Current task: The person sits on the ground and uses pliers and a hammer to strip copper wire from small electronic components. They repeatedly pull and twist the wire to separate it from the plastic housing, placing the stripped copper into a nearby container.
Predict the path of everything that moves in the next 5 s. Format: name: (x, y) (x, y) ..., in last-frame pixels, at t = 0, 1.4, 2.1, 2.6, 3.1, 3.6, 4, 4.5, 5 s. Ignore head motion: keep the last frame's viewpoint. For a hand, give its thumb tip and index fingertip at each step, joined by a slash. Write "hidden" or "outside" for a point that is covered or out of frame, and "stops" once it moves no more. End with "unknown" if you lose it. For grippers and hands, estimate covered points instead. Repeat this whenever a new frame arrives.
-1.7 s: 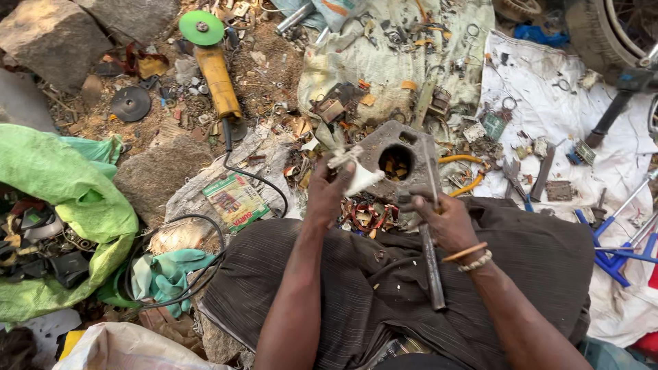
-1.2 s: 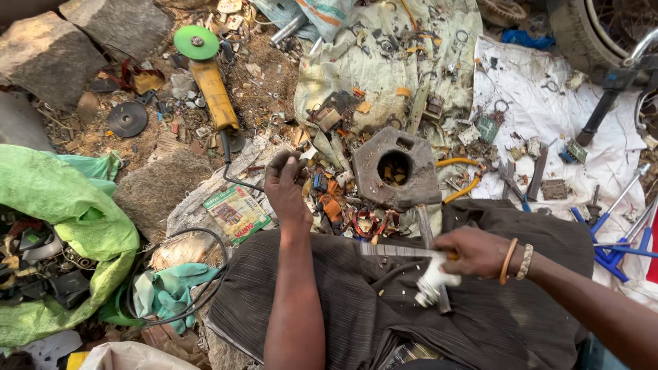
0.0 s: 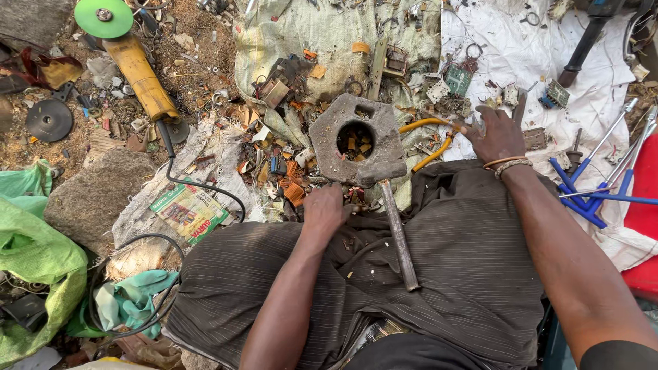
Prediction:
blue-handled metal snips: (496, 141) (496, 141) (496, 141) (507, 132) (526, 136) outside (473, 208) (380, 256) (355, 249)
bundle of reddish copper wire: (355, 205) hidden (340, 184) (332, 199) (336, 196) (334, 204) (335, 204) (323, 192) (337, 183)
left hand: (359, 206)/(336, 197) (365, 190)/(350, 153) (358, 213)/(347, 205) (329, 191)/(322, 186) (332, 187)/(325, 181) (342, 190)/(333, 186) (342, 184)/(335, 179) (324, 178)/(320, 175) (334, 181)/(334, 173)
right hand: (464, 127)/(481, 111) (340, 223)/(341, 211) (482, 142)/(493, 136) (503, 147)/(513, 141) (533, 140)/(539, 129) outside (482, 201)/(460, 169) (386, 273)/(355, 236) (359, 240)/(325, 222)

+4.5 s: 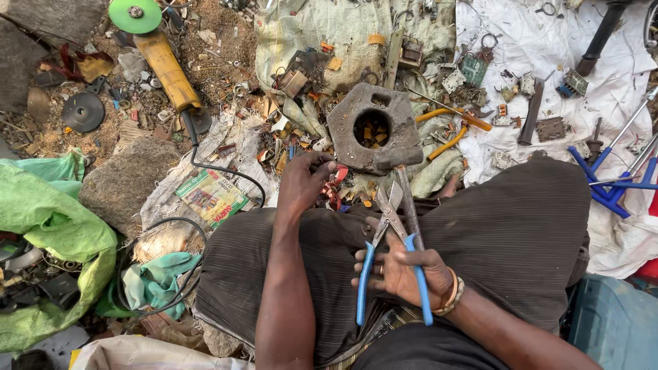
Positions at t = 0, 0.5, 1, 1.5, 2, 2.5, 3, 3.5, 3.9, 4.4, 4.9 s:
blue-handled metal snips: (391, 242) (364, 233) (388, 227) (437, 191) (467, 181) (470, 190) (481, 160) (471, 153) (405, 186) (386, 226) (386, 216)
bundle of reddish copper wire: (333, 183) (347, 173) (335, 173) (332, 165) (308, 166) hidden hidden hidden hidden hidden hidden
small dark component with copper winding: hidden hidden hidden hidden hidden hidden hidden (310, 173) (319, 163) (321, 172) (325, 171)
left hand: (334, 169)/(331, 166) (344, 172)/(345, 163) (287, 138)/(282, 143) (340, 185)/(323, 171) (302, 178)/(295, 168) (13, 357)/outside (329, 178)/(325, 180) (307, 173)/(308, 174) (304, 164)/(301, 164) (315, 171)/(306, 164) (314, 158)/(308, 157)
right hand: (397, 262)/(366, 227) (370, 229)/(336, 212) (387, 222)/(359, 209) (450, 178)/(424, 165) (470, 171)/(452, 160) (478, 169)/(457, 162) (490, 149)/(467, 146) (469, 145)/(451, 143) (402, 198)/(380, 165) (377, 234)/(344, 222) (372, 222)/(354, 205)

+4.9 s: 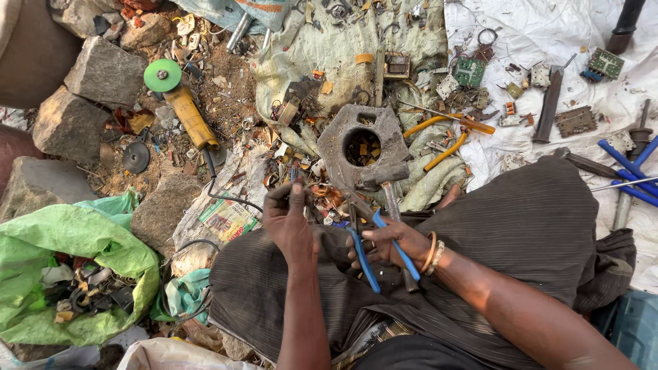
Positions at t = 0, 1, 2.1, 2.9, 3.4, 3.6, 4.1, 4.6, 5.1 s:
blue-handled metal snips: (368, 234) (485, 151) (467, 156) (466, 163) (471, 149) (475, 151) (480, 150) (478, 162) (472, 159)
small copper coil with grey core: hidden hidden hidden hidden hidden (360, 200) (333, 182) (329, 188) (349, 200)
left hand: (296, 188)/(292, 187) (394, 188)/(397, 179) outside (283, 283)/(295, 268) (321, 197)/(319, 191) (373, 206)/(357, 192) (330, 191)/(326, 191) (329, 179)/(319, 172) (341, 191)/(331, 172)
right hand: (366, 239)/(352, 223) (493, 146)/(481, 125) (484, 152)/(469, 150) (479, 154)/(465, 151) (489, 140)/(474, 144) (488, 137)/(476, 142) (479, 142)/(484, 147) (462, 159)/(469, 146) (351, 205)/(356, 187)

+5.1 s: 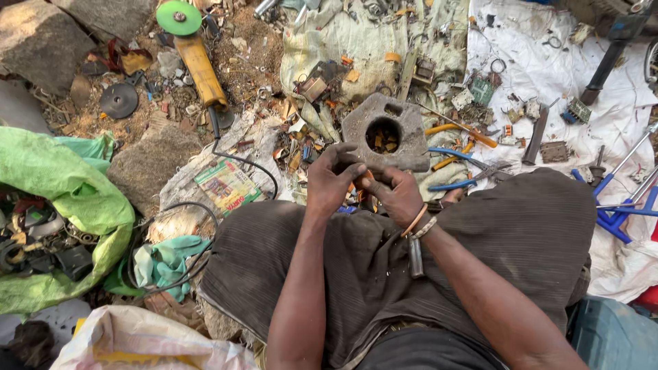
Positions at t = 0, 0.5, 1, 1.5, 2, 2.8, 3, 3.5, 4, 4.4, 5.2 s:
steel hammer: (411, 213) (411, 213) (411, 213) (411, 213) (404, 205) (381, 140) (386, 145) (424, 204) (415, 213) stops
small copper coil with grey core: (364, 177) (373, 155) (372, 153) (374, 140) (360, 149) (360, 152) (362, 151) (353, 150) stops
left hand: (361, 165)/(354, 146) (366, 160)/(368, 143) (379, 168)/(371, 148) (359, 150)/(354, 152) (350, 153)/(342, 152) (347, 152)/(346, 148) (349, 152)/(346, 148) (354, 157)/(353, 142) (358, 158)/(348, 140) (360, 160)/(348, 145) (352, 157)/(347, 154)
right hand: (365, 182)/(369, 167) (390, 148)/(384, 149) (387, 156)/(384, 145) (382, 144)/(382, 136) (394, 199)/(412, 185) (388, 157)/(402, 141) (391, 154)/(401, 135) (417, 193)/(414, 200) (415, 226)/(432, 215) (430, 201)/(428, 202) (479, 129)/(474, 131)

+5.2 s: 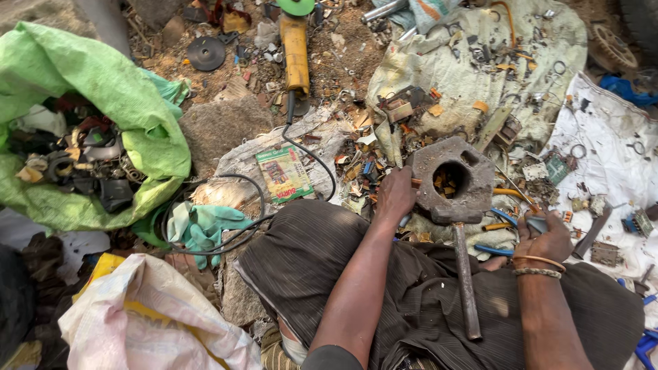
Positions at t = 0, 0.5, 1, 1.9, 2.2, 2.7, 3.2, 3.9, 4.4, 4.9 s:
small copper coil with grey core: (414, 182) (431, 187) (461, 203) (456, 197) (455, 196) (450, 204) (456, 198) (464, 197) (472, 195) (472, 195)
left hand: (414, 187)/(409, 182) (425, 192)/(426, 180) (453, 201)/(455, 190) (453, 193)/(455, 187) (447, 178)/(449, 175) (438, 164)/(435, 167) (469, 211)/(466, 190) (450, 197)/(460, 179) (469, 199)/(459, 192) (463, 194)/(459, 193)
right hand: (555, 209)/(548, 208) (455, 196)/(468, 176) (477, 207)/(481, 198) (465, 195)/(467, 189) (467, 199)/(473, 191) (468, 206)/(475, 195) (472, 203)/(475, 193) (467, 204)/(479, 191) (474, 207)/(489, 189) (478, 204)/(490, 199)

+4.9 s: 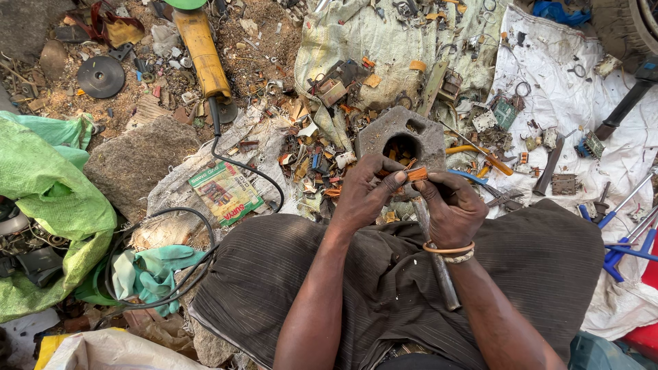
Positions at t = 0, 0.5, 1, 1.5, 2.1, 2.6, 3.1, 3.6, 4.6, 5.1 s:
steel hammer: (431, 241) (431, 241) (431, 241) (431, 241) (421, 235) (402, 208) (406, 215) (428, 242) stops
small copper coil with grey core: (414, 175) (400, 163) (408, 172) (389, 174) (362, 170) (357, 169) (359, 176) (386, 184) (405, 197) (411, 193)
left hand: (404, 177)/(401, 174) (390, 162)/(390, 162) (398, 164)/(394, 165) (387, 183)/(382, 175) (362, 179)/(350, 171) (362, 179)/(343, 159) (359, 179)/(345, 150) (386, 195)/(380, 184) (409, 211)/(401, 191) (410, 193)/(406, 185)
right hand: (422, 182)/(433, 175) (389, 202)/(393, 198) (412, 181)/(417, 169) (413, 174)/(416, 165) (410, 214)/(408, 219) (389, 198)/(390, 198) (394, 200)/(396, 208) (414, 204)/(423, 181) (413, 198)/(412, 189) (415, 197)/(416, 186)

